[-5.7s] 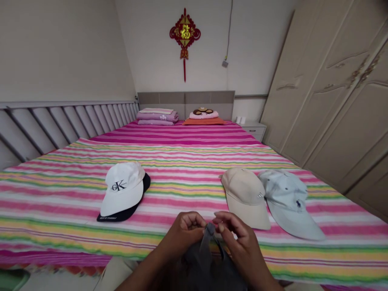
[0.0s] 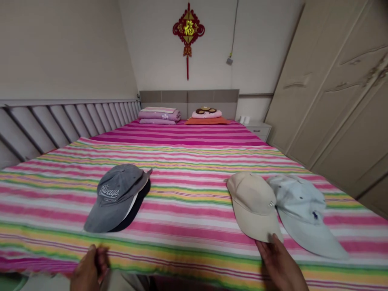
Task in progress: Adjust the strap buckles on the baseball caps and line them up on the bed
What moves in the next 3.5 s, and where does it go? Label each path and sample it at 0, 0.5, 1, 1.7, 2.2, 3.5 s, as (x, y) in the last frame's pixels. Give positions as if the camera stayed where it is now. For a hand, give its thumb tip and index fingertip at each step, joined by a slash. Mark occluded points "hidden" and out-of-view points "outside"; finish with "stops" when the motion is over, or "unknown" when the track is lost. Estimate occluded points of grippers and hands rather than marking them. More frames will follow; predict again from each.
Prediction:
beige baseball cap: (253, 204) (219, 220) (192, 276) outside outside (178, 243)
right hand: (269, 231)/(270, 230) (246, 257)/(238, 250) (235, 263)/(233, 272) (216, 243)/(224, 254) (215, 263)/(219, 258) (235, 222)/(235, 218)

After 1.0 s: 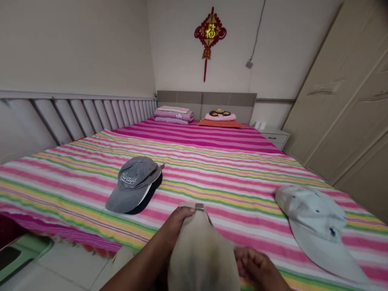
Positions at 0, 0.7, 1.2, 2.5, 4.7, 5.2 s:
beige baseball cap: (201, 257) (217, 274) (216, 269) (188, 231) (137, 181) (137, 181)
pale blue baseball cap: (316, 225) (316, 225) (316, 225) (316, 225) (315, 219) (241, 216)
left hand: (193, 209)/(196, 216) (212, 230)/(214, 234) (209, 216)/(209, 225) (152, 226)/(155, 221) (155, 238)/(156, 241) (195, 204)/(210, 210)
right hand: (240, 259)/(237, 267) (225, 233)/(232, 245) (224, 250)/(226, 248) (243, 222)/(243, 219) (335, 262)/(349, 261) (263, 251)/(256, 236)

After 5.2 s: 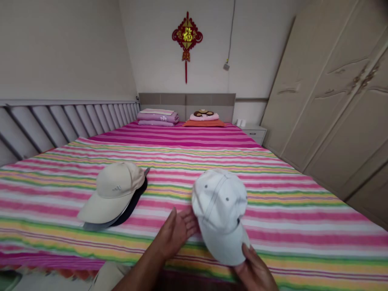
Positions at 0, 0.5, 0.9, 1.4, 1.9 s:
pale blue baseball cap: (221, 210) (193, 248) (193, 270) stops
left hand: (178, 206)/(193, 210) (175, 209)/(180, 202) (180, 233)/(199, 225) (194, 229)/(200, 225) (198, 226)/(200, 229)

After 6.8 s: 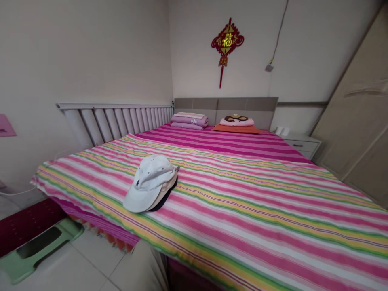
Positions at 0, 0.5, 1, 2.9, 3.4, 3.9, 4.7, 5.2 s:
pale blue baseball cap: (150, 181) (150, 181) (150, 181) (149, 180) (148, 171) (186, 190) (223, 238) (233, 249)

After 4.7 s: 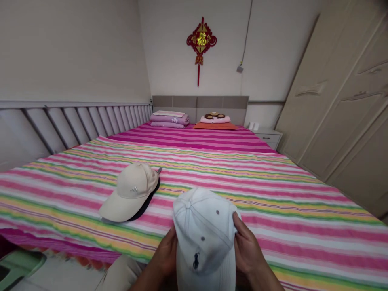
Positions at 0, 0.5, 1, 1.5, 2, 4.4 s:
pale blue baseball cap: (205, 236) (214, 244) (222, 243) (226, 246) (228, 245) (227, 250)
left hand: (177, 226)/(188, 227) (184, 219)/(199, 219) (193, 223)/(197, 218) (200, 221)/(208, 210) (200, 226)/(209, 217) unknown
right hand: (232, 212)/(214, 212) (249, 216)/(235, 216) (252, 215)/(241, 212) (253, 223)/(240, 218) (258, 226)/(241, 228) (258, 231)/(253, 224)

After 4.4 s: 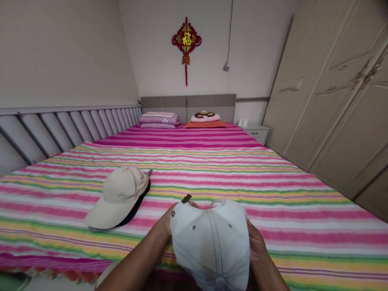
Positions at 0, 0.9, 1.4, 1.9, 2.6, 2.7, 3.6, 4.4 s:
pale blue baseball cap: (212, 242) (211, 262) (212, 267) (212, 268) (214, 270) (216, 268) (210, 265) (214, 267)
right hand: (240, 221)/(237, 215) (257, 247)/(247, 240) (248, 217)/(237, 221) (249, 209)/(244, 210) (239, 214)/(232, 217) (238, 207)/(230, 217) (232, 211)/(235, 226) (222, 212)/(231, 227)

